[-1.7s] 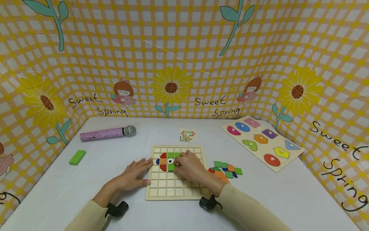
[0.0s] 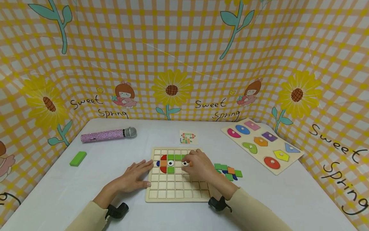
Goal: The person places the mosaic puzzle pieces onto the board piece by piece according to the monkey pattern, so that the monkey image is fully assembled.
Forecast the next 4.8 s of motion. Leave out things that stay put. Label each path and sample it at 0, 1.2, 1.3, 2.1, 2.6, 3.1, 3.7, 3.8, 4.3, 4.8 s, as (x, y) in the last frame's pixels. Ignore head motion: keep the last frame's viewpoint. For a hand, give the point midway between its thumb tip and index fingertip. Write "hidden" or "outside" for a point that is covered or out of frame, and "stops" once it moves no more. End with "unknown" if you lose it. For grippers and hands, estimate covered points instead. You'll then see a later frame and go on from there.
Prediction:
dark green square tile: (218, 166) (218, 166) (219, 166) (214, 164) (195, 169) (187, 170) stops
right hand: (192, 164) (228, 166) (228, 166) (224, 164) (206, 168) (198, 170) (197, 169) (197, 169) (197, 169) (214, 164)

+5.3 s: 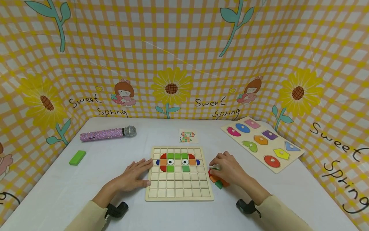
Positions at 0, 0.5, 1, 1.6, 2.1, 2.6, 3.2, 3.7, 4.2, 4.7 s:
red quarter-circle tile: (210, 173) (211, 173) (210, 164) (210, 161) (210, 161) (209, 161) (203, 163) (193, 168) stops
right hand: (219, 168) (219, 174) (219, 165) (218, 161) (220, 161) (218, 162) (211, 163) (202, 167) (201, 168) (207, 164)

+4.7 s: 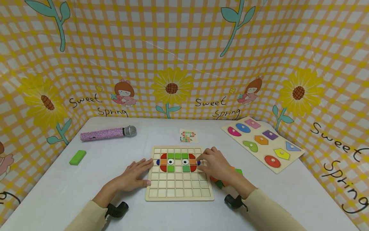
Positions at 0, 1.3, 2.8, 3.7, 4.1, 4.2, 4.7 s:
green quarter-circle tile: hidden (220, 169) (211, 164) (213, 166) stops
right hand: (207, 164) (233, 172) (218, 164) (224, 165) stops

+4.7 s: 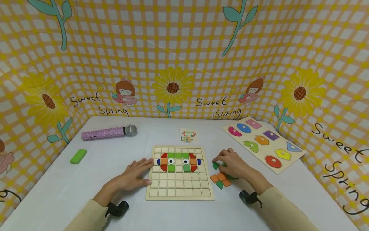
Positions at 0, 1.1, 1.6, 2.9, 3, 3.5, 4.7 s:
green quarter-circle tile: (216, 166) (168, 174) (163, 175) stops
right hand: (225, 163) (181, 172) (176, 174) (189, 172) (197, 171) (229, 169) (241, 168)

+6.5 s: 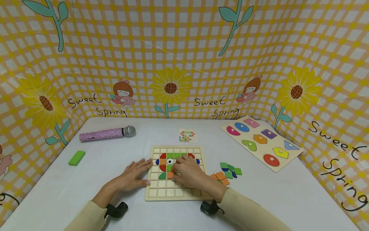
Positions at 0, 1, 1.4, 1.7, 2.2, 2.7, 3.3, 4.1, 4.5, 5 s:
orange square tile: (220, 176) (220, 176) (220, 176) (220, 176) (221, 176) (215, 175) (189, 176) (178, 175) stops
right hand: (182, 174) (200, 174) (221, 176) (228, 176) (230, 175) (225, 174) (200, 175) (189, 174) (189, 175) (191, 172)

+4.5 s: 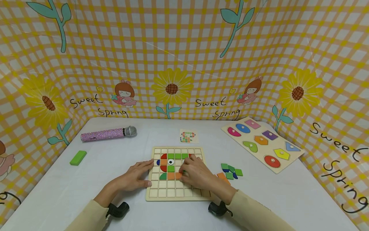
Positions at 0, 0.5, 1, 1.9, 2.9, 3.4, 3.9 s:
light green square tile: (239, 172) (239, 172) (239, 172) hidden (238, 170) (212, 168) (181, 177)
right hand: (190, 175) (192, 173) (208, 167) (242, 166) (247, 170) (222, 169) (192, 176)

